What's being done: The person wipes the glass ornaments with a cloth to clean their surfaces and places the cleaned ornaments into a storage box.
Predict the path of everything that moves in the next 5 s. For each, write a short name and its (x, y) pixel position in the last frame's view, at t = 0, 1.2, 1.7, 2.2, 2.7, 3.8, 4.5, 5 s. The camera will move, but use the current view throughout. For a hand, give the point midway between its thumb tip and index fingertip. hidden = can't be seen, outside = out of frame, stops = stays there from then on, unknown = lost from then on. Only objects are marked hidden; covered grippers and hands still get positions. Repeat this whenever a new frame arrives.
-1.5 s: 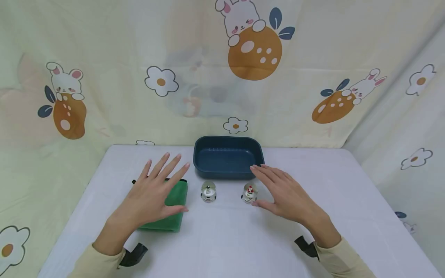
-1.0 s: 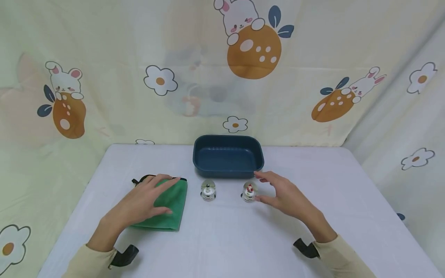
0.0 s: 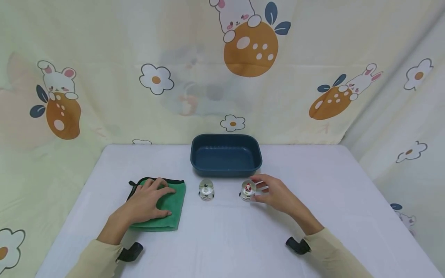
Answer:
green cleaning cloth: (163, 205) (159, 204) (154, 201) (154, 197) (157, 189) (183, 174) (203, 171) (207, 171)
snow globe with red Santa figure: (248, 190) (250, 189) (250, 185) (250, 177) (250, 172) (236, 159) (223, 159) (219, 159)
left hand: (183, 200) (175, 193) (169, 186) (167, 182) (169, 175) (191, 161) (211, 157) (213, 156)
right hand: (257, 188) (256, 186) (256, 182) (255, 174) (254, 168) (238, 157) (227, 159) (226, 160)

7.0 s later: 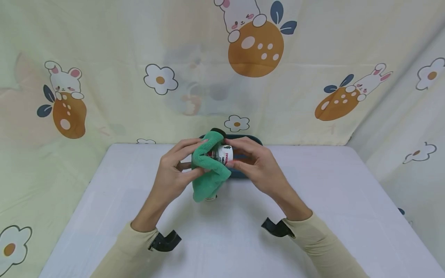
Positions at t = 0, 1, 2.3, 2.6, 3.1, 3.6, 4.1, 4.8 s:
green cleaning cloth: (208, 168) (208, 172) (208, 170) (207, 170) (206, 172) (205, 174) (204, 177) (206, 173)

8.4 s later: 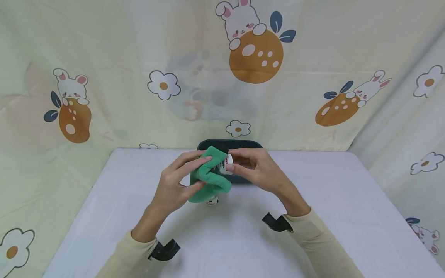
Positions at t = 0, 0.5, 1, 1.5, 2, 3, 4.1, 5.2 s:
left hand: (216, 169) (213, 164) (211, 160) (213, 162) (216, 164) (215, 165) (213, 161) (211, 162)

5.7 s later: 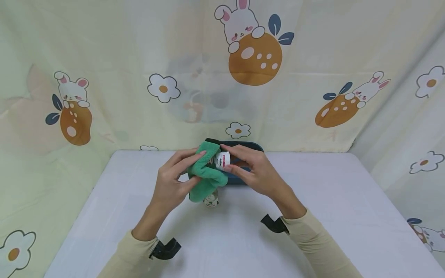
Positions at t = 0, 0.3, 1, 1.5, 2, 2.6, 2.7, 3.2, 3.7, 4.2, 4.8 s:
green cleaning cloth: (206, 174) (207, 176) (205, 180) (204, 183) (205, 180) (206, 179) (206, 178) (206, 177) (205, 179) (205, 181) (204, 183)
right hand: (231, 157) (231, 161) (229, 166) (228, 168) (228, 165) (229, 163) (230, 163) (230, 161) (228, 165) (228, 166) (225, 168)

